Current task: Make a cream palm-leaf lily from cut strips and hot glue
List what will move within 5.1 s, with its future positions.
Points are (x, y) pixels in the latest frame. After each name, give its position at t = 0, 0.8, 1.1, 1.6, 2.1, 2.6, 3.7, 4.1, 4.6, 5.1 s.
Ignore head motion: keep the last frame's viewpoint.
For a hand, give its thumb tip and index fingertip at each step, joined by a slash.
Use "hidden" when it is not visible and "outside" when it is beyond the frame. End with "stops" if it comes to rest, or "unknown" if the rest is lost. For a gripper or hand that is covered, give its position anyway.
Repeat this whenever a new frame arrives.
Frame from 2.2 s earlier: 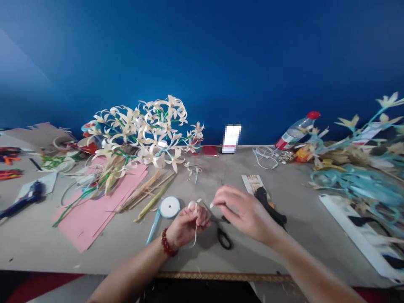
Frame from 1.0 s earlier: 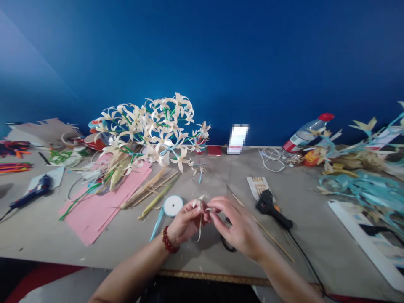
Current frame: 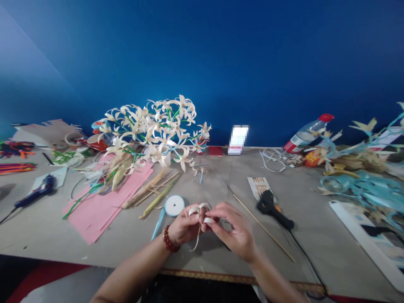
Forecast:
cream palm-leaf lily: (199, 210) (200, 207) (199, 207) (199, 207) (199, 207) (199, 208) (207, 225) (207, 223) (180, 203) (205, 204)
cream palm-leaf petal strip: (209, 220) (205, 208) hidden hidden hidden hidden (214, 226) (214, 224) hidden hidden
left hand: (200, 216)/(201, 221) (200, 213)/(201, 221) (200, 213)/(201, 221) (199, 213)/(201, 220) (200, 214)/(201, 221) (199, 214)/(201, 222) (204, 224)/(207, 229) (202, 222)/(208, 227) (185, 207)/(185, 214) (200, 208)/(204, 209)
right hand: (212, 220)/(208, 219) (211, 209)/(207, 212) (209, 208)/(206, 211) (209, 208)/(206, 211) (208, 207)/(206, 210) (208, 208)/(204, 205) (219, 228)/(219, 222) (219, 224)/(216, 222) (246, 204)/(242, 203) (226, 219)/(222, 214)

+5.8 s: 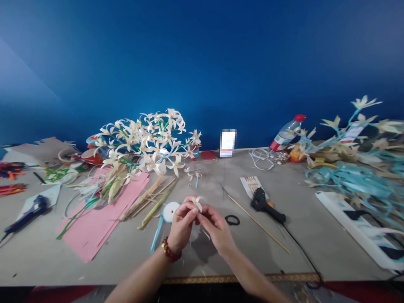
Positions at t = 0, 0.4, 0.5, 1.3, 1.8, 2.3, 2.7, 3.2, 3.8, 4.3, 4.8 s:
cream palm-leaf lily: (197, 204) (197, 208) (197, 208) (197, 209) (199, 205) (203, 211) (203, 213) (200, 215) (201, 213) (203, 211) (198, 203)
black hot glue gun: (264, 205) (264, 205) (264, 205) (264, 205) (264, 205) (264, 205) (264, 205) (264, 203) (268, 200) (287, 201) (226, 229)
left hand: (196, 209)/(197, 214) (198, 211)/(199, 216) (199, 212)/(199, 216) (200, 213)/(200, 217) (200, 209)/(199, 215) (203, 214)/(202, 221) (202, 216)/(203, 223) (202, 219)/(203, 226) (202, 217)/(203, 225) (204, 215)/(203, 222) (200, 209)/(198, 212)
right hand: (198, 214)/(198, 216) (201, 214)/(200, 217) (201, 214)/(200, 219) (213, 224)/(208, 221) (273, 203)/(270, 202) (253, 198)/(250, 198) (254, 197)/(251, 195) (269, 209)/(269, 199) (271, 207)/(269, 201) (284, 210)/(271, 205) (223, 235)/(221, 226)

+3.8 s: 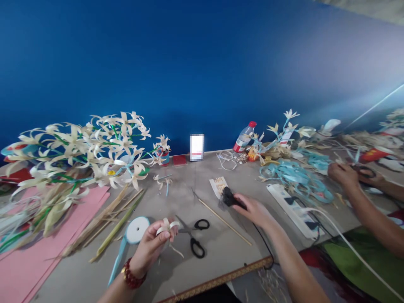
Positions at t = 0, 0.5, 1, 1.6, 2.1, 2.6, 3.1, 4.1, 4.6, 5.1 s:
cream palm-leaf lily: (167, 227) (170, 225) (164, 217) (164, 219) (164, 219) (164, 219) (164, 219) (161, 217) (162, 225) (150, 213)
black hot glue gun: (232, 199) (245, 200) (194, 240) (188, 238) (188, 238) (189, 239) (189, 239) (231, 203) stops
left hand: (168, 231)/(170, 240) (170, 229)/(171, 237) (165, 224)/(165, 226) (165, 224)/(165, 227) (165, 225)/(165, 228) (165, 225)/(165, 227) (165, 225)/(165, 228) (160, 224)/(160, 231) (162, 232)/(162, 238) (154, 219)/(155, 224)
right hand: (235, 206)/(233, 200) (243, 208)/(234, 204) (190, 246)/(189, 237) (186, 243)/(184, 237) (186, 243)/(185, 240) (186, 244)/(185, 240) (187, 243)/(186, 241) (236, 211)/(234, 202) (168, 194)/(166, 195) (172, 197)/(170, 199)

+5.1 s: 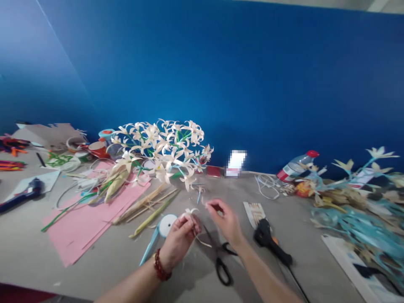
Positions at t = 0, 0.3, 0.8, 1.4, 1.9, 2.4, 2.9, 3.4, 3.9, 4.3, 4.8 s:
cream palm-leaf lily: (190, 215) (198, 220) (199, 222) (203, 225) (202, 223) (202, 224) (202, 224) (202, 225) stops
cream palm-leaf petal strip: (206, 205) (207, 223) (208, 226) (208, 224) (207, 223) (207, 223) (207, 223) (207, 224) (210, 226) stops
left hand: (194, 222)/(193, 228) (199, 225)/(198, 228) (201, 227)/(201, 229) (204, 231)/(202, 235) (205, 229)/(203, 236) (205, 230)/(204, 236) (205, 231)/(203, 237) (205, 231)/(204, 237) (205, 232)/(204, 239) stops
right hand: (208, 207)/(205, 208) (213, 230)/(206, 225) (211, 228)/(213, 227) (213, 227)/(210, 227) (211, 225)/(209, 226) (212, 225)/(210, 225) (210, 225)/(209, 225) (211, 225)/(210, 227) (211, 229)/(212, 218) (211, 229)/(212, 220) (212, 229)/(211, 222)

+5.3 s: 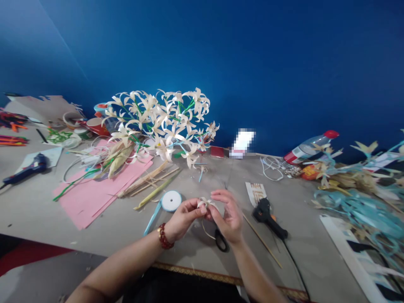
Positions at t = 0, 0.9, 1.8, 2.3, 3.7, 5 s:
cream palm-leaf lily: (206, 203) (206, 205) (206, 206) (207, 208) (207, 210) (209, 219)
left hand: (207, 210)/(205, 214) (207, 211)/(207, 215) (207, 214)/(208, 216) (208, 214)/(209, 218) (207, 214)/(207, 217) (205, 218)/(209, 221)
right hand: (213, 205)/(213, 199) (210, 210)/(208, 208) (209, 211)/(209, 207) (209, 211)/(209, 211) (209, 212)/(209, 214) (237, 215)/(235, 230)

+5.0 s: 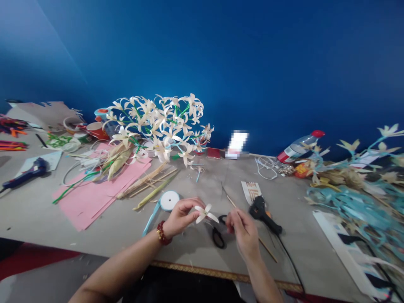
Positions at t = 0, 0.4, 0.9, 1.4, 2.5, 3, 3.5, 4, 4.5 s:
cream palm-leaf lily: (205, 214) (209, 221) (210, 225) (208, 216) (197, 197) (199, 199) (194, 197) stops
cream palm-leaf petal strip: hidden hidden hidden hidden (208, 189) (207, 203) hidden hidden hidden
left hand: (201, 213)/(206, 216) (204, 219)/(208, 223) (205, 224)/(209, 228) (205, 217)/(206, 221) (197, 201)/(197, 203) (200, 203)/(197, 206) (196, 201)/(195, 206) stops
right hand: (232, 210)/(230, 225) (248, 204)/(243, 199) (255, 195)/(253, 194) (240, 173)/(237, 180) (215, 190)/(214, 192) (216, 202)/(213, 205) (240, 209)/(241, 217) (241, 205)/(247, 221) (234, 209)/(235, 218)

